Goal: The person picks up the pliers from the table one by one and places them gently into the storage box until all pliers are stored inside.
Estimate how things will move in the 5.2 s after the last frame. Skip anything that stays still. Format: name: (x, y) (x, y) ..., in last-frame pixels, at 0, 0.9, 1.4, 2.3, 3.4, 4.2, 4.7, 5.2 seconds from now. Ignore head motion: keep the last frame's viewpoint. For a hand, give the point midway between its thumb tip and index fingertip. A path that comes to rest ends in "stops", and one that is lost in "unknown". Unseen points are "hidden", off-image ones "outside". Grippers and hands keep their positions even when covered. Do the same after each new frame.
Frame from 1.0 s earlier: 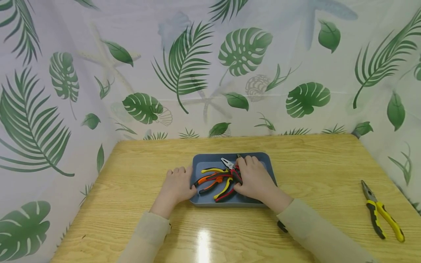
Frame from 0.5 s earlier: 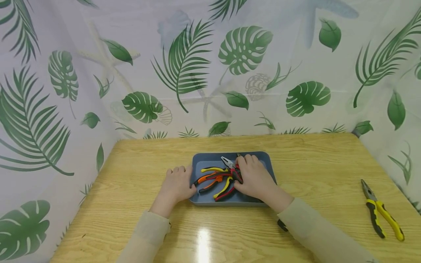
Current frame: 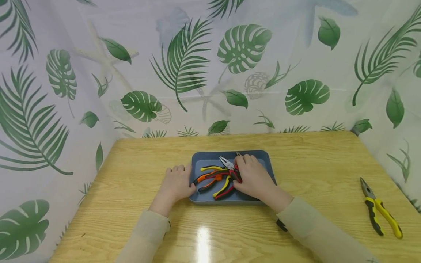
right hand: (240, 169) (243, 166) (251, 164) (259, 164) (271, 166) (282, 168) (290, 169) (300, 168)

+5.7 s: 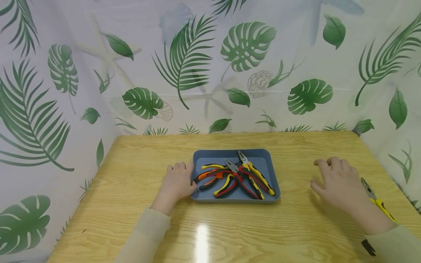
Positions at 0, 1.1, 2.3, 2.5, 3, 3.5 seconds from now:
right hand: (311, 169) (326, 171) (344, 177) (346, 179) (354, 184) (362, 187)

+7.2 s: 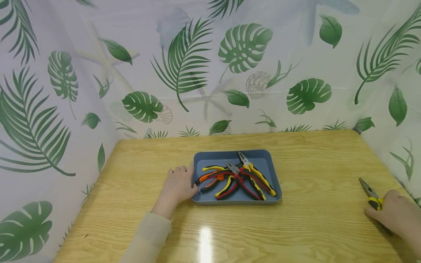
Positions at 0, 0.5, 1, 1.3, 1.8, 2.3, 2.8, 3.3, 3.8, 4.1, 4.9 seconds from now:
yellow and black needle-nose pliers: hidden hidden (380, 199) (379, 197) (376, 195) (372, 193) (366, 191) (361, 190) (356, 187) (352, 187) (345, 185)

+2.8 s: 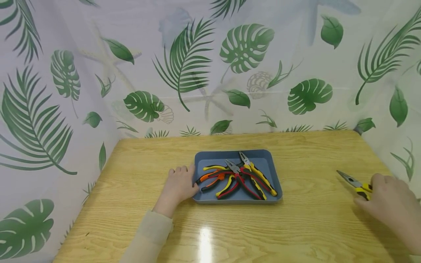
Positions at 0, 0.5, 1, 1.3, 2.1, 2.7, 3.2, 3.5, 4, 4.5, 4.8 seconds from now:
yellow and black needle-nose pliers: (366, 191) (362, 190) (357, 188) (353, 187) (345, 185) (341, 184) (338, 184) (335, 184) (330, 183) (323, 182) (321, 181)
right hand: (360, 189) (355, 189) (350, 188) (347, 187) (340, 184) (335, 183) (332, 181) (330, 181) (325, 181) (318, 179) (315, 178)

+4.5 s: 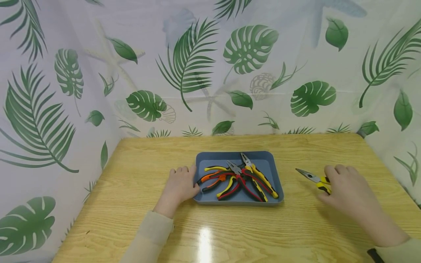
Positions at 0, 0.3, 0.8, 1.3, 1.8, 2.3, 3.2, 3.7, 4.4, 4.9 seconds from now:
yellow and black needle-nose pliers: (326, 185) (323, 184) (318, 182) (310, 179) (306, 178) (301, 177) (292, 174) (287, 173) (279, 172) (273, 172)
right hand: (320, 182) (317, 181) (313, 179) (305, 176) (302, 176) (298, 174) (291, 171) (285, 170) (281, 171) (275, 172)

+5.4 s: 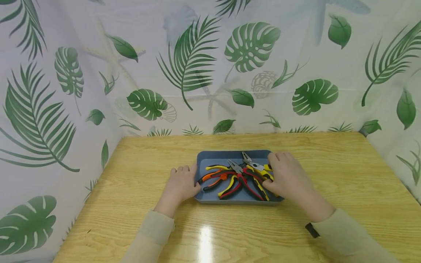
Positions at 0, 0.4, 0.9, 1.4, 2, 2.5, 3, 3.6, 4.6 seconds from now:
yellow and black needle-nose pliers: (269, 172) (265, 173) (259, 174) (254, 175) (249, 175) (244, 177) (242, 178) (239, 177) (238, 180)
right hand: (272, 171) (270, 173) (265, 174) (260, 173) (252, 171) (250, 174) (248, 175) (246, 174) (244, 175)

